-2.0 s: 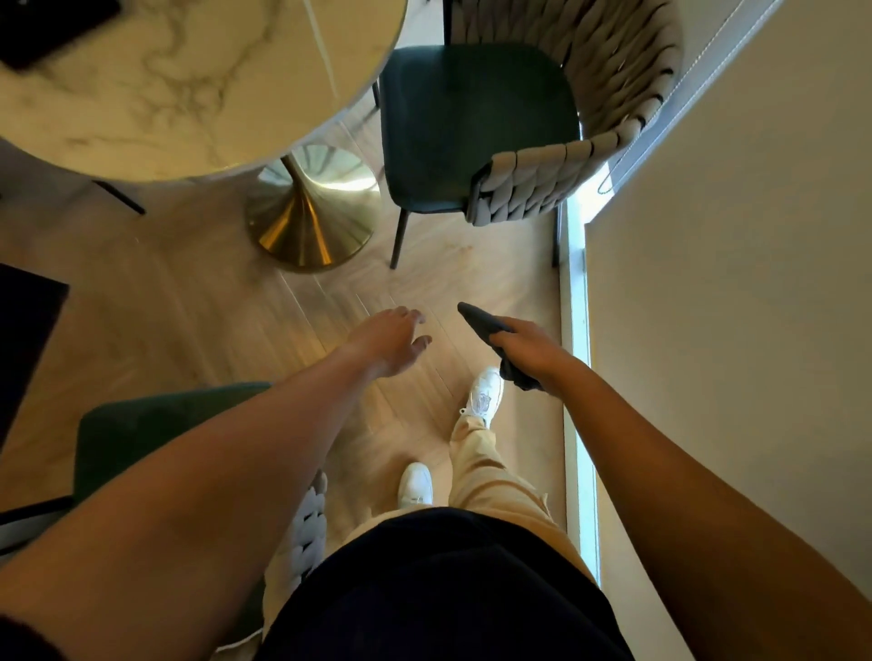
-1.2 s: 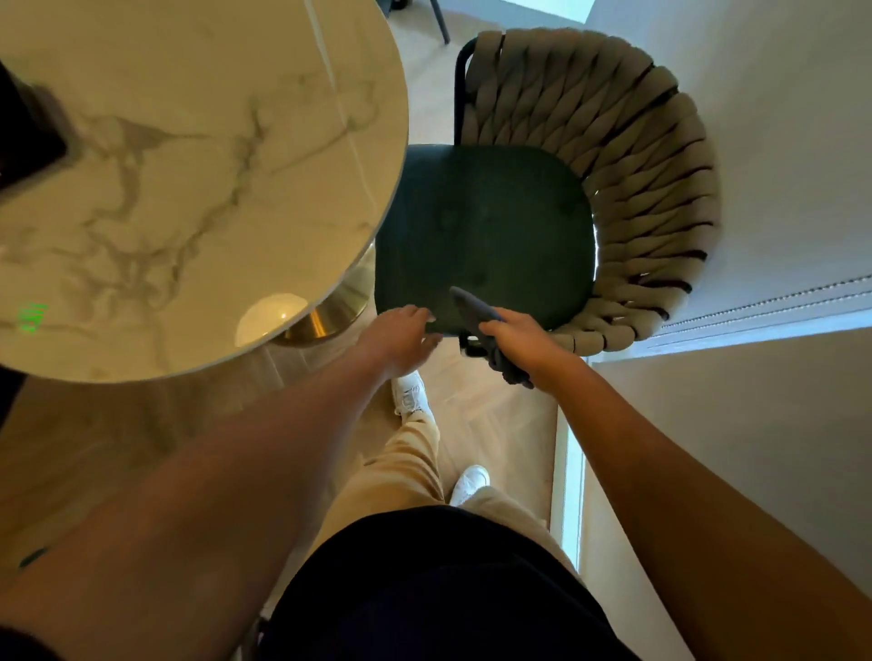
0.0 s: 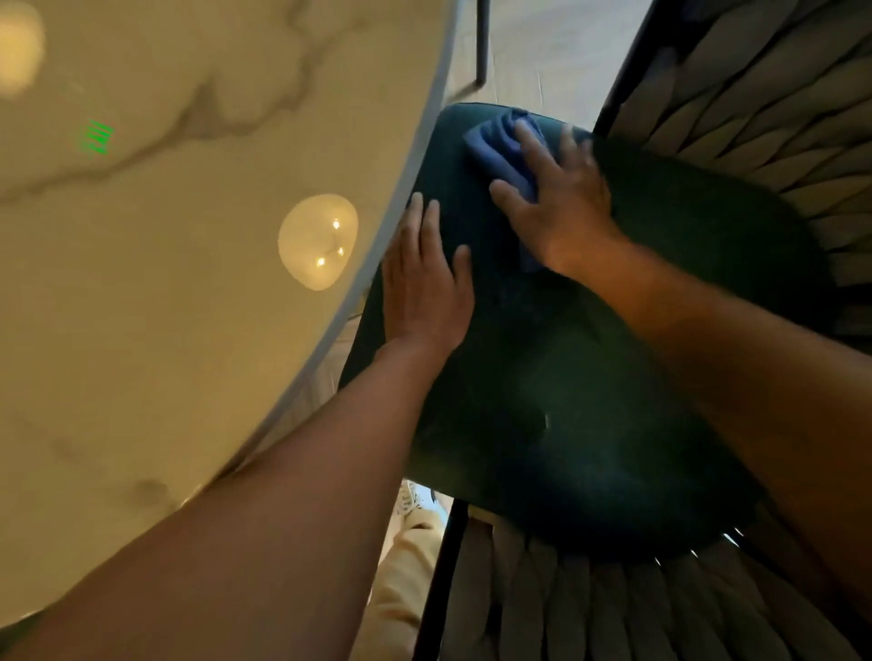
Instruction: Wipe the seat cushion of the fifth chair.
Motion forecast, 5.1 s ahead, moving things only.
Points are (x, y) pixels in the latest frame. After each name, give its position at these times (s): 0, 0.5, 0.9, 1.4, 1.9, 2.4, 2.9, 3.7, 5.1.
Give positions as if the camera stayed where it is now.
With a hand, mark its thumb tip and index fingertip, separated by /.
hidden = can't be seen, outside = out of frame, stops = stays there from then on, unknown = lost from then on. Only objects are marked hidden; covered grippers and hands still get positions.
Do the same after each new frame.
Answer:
blue cleaning cloth: (510, 164) (495, 187) (500, 283) (592, 191) (563, 253) (635, 305) (670, 246) (767, 279) (749, 367)
left hand: (463, 242)/(428, 196) (449, 267)/(415, 223) (430, 272)/(413, 222) (512, 241)/(499, 177) (511, 240)/(507, 181) (564, 258)/(574, 200) (608, 257)/(624, 201) (683, 273)/(714, 214) (702, 342)/(748, 300)
right hand: (500, 178)/(521, 119) (500, 209)/(483, 162) (500, 276)/(481, 271) (614, 196)/(611, 151) (592, 251)/(561, 235) (670, 291)/(633, 280) (691, 270)/(689, 230) (784, 315)/(808, 261) (756, 403)/(784, 363)

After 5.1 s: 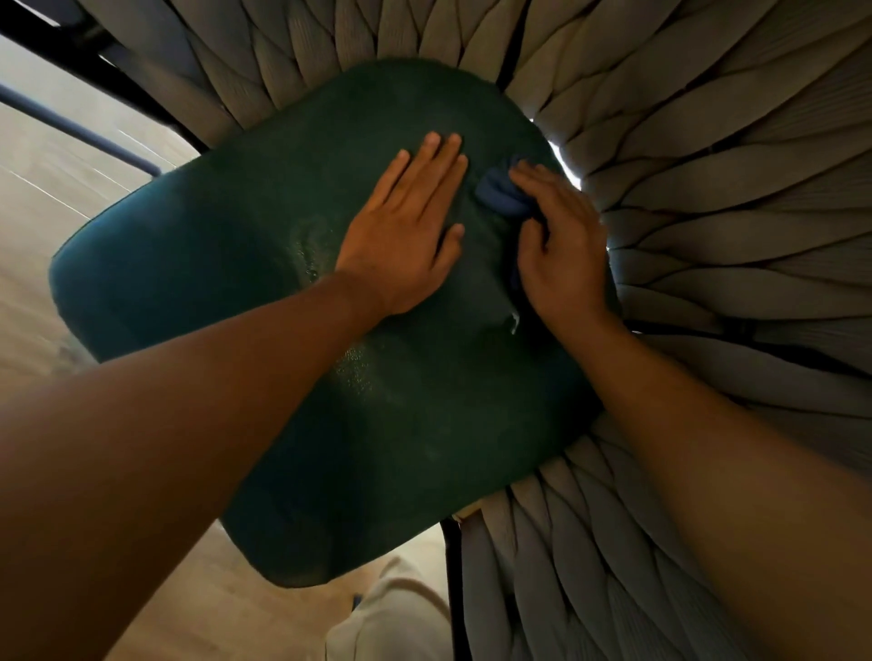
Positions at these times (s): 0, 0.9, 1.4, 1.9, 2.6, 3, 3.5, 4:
blue cleaning cloth: (510, 200) (387, 399) (187, 374) (250, 425) (312, 339) (299, 296) (398, 417) (432, 233)
left hand: (458, 220)/(452, 153) (287, 368)/(247, 322) (259, 478)/(204, 456) (255, 485)/(205, 457) (276, 426)/(215, 389) (287, 391)/(238, 353) (297, 388)/(243, 346) (388, 320)/(357, 267)
right hand: (543, 221)/(527, 171) (375, 393)/(334, 378) (215, 386)/(156, 333) (254, 407)/(234, 413) (318, 313)/(278, 309) (331, 290)/(288, 266) (400, 389)/(379, 408) (456, 253)/(442, 198)

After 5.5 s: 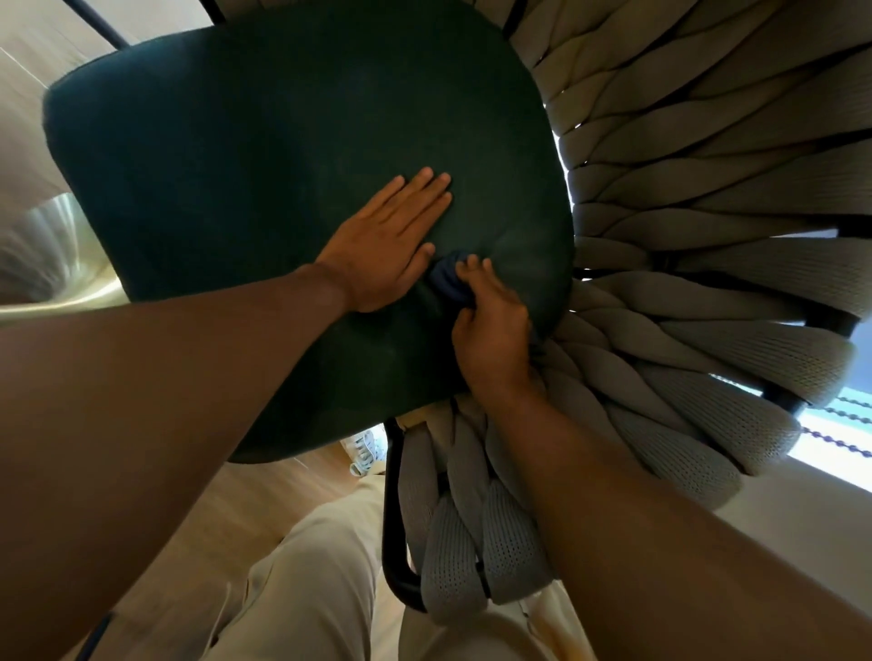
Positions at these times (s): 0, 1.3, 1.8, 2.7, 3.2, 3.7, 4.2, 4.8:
blue cleaning cloth: (454, 278) (177, 284) (263, 388) (323, 271) (386, 398) (505, 248) (459, 288) (463, 382)
left hand: (429, 243)/(439, 190) (248, 397)/(188, 376) (242, 415)/(191, 383) (297, 353)/(258, 303) (297, 355)/(259, 304) (396, 327)/(379, 267) (396, 328)/(380, 269) (394, 378)/(383, 323)
right hand: (478, 310)/(467, 267) (218, 308)/(170, 257) (292, 390)/(261, 389) (356, 279)/(321, 236) (394, 380)/(379, 385) (512, 260)/(519, 211) (483, 326)/(466, 264) (484, 378)/(455, 373)

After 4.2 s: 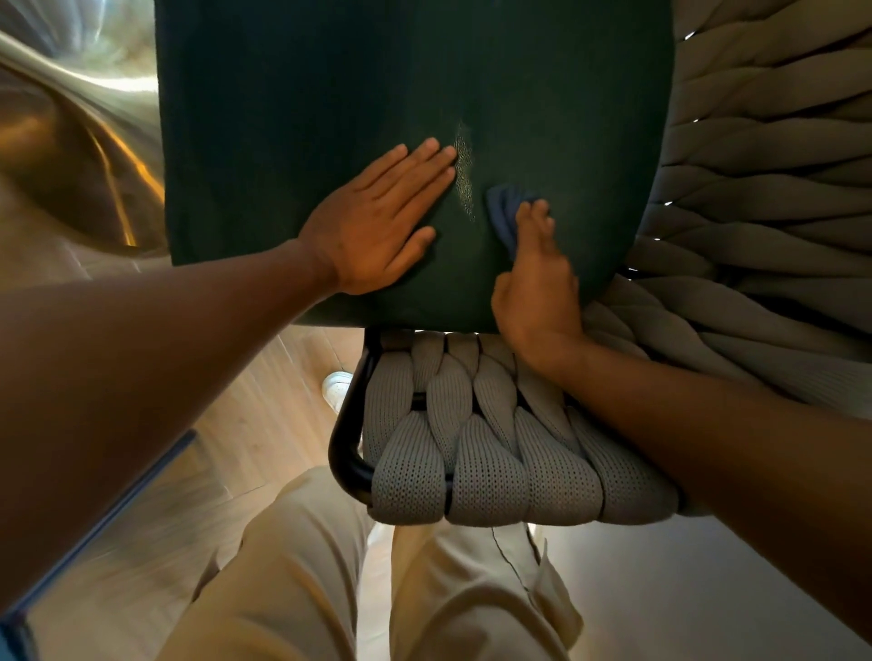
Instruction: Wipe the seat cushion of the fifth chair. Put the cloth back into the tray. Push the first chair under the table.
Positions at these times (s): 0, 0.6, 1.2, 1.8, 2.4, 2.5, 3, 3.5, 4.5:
blue cleaning cloth: (511, 221) (472, 318) (491, 321) hidden hidden hidden hidden hidden hidden
left hand: (434, 226)/(445, 159) (416, 269)/(423, 215) (432, 342)/(411, 244) unknown
right hand: (516, 271)/(530, 199) (496, 321)/(467, 306) (525, 290)/(477, 262) unknown

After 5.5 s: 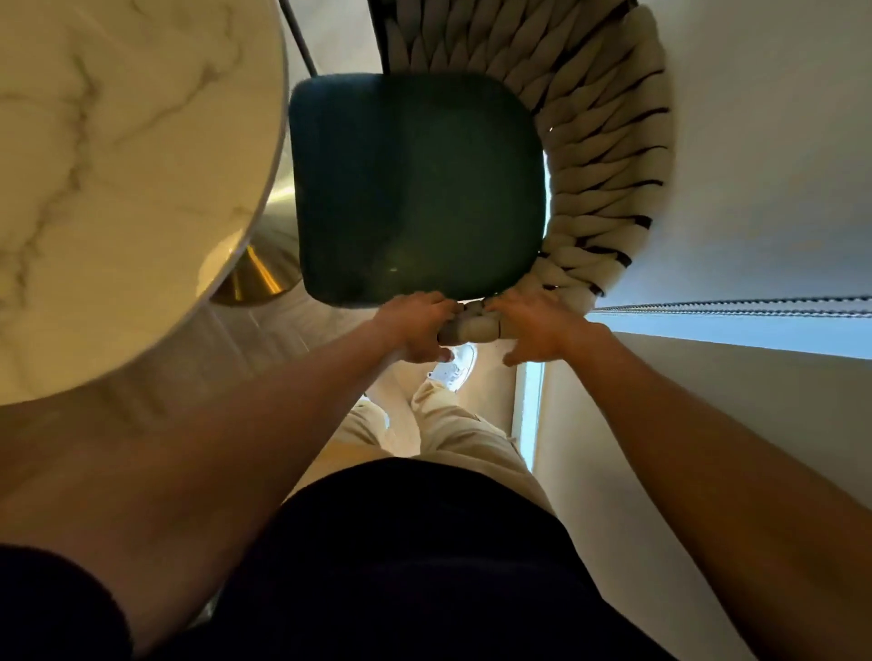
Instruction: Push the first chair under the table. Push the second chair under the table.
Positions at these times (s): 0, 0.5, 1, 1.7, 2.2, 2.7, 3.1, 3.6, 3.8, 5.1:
green chair with woven back: (470, 177) (466, 165) (461, 167) (463, 168) (461, 165) (445, 177) stops
left hand: (451, 355)/(456, 309) (430, 316)/(448, 301) (414, 320)/(430, 303) (406, 320)/(423, 296) (407, 327)/(428, 295) (387, 347)/(362, 301) (313, 463)/(268, 432) outside outside outside
right hand: (502, 361)/(486, 307) (504, 306)/(495, 292) (495, 313)/(480, 300) (491, 317)/(480, 299) (487, 326)/(470, 297) (414, 341)/(410, 295) (337, 445)/(321, 390) outside outside outside

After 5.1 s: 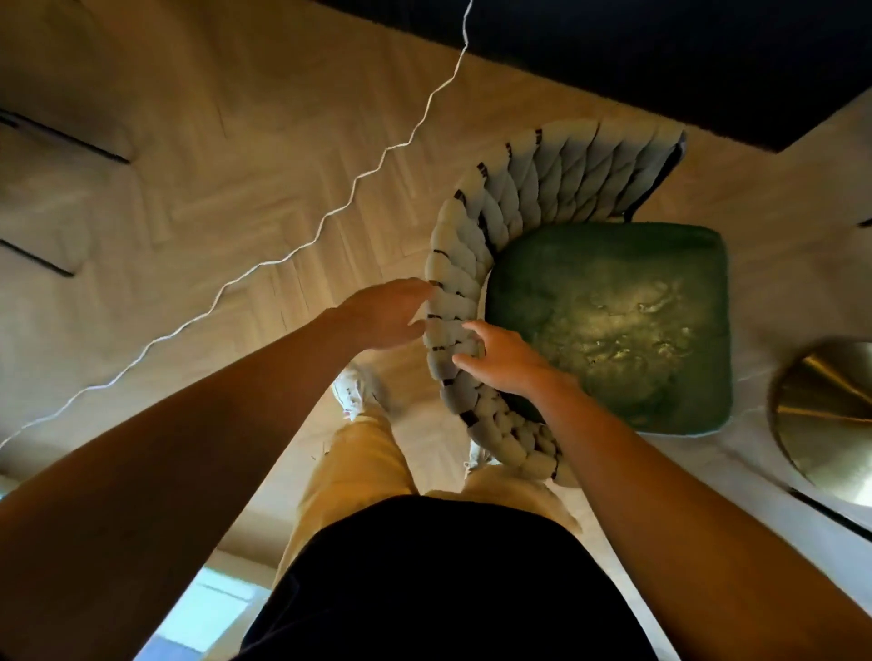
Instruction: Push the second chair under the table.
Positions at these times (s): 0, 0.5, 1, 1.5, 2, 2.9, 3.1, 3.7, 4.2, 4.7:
green chair with woven back: (572, 313) (585, 314) (582, 325) (575, 327) (568, 312) (661, 332) (681, 334) (749, 362) (782, 387) (760, 385)
left hand: (424, 321)/(431, 287) (430, 272)/(450, 269) (430, 265)/(460, 285) (440, 260)/(454, 274) (443, 216)/(454, 235) (566, 237)/(571, 260) (592, 241)/(599, 262) (696, 256)/(700, 278) (732, 297)/(739, 317) (694, 300)/(710, 321)
right hand: (454, 354)/(464, 319) (442, 311)/(466, 309) (423, 311)/(454, 311) (432, 302)/(439, 309) (426, 256)/(439, 262) (549, 284)/(560, 288) (578, 283)/(587, 289) (673, 300)/(682, 305) (713, 344)/(729, 348) (683, 348)/(699, 347)

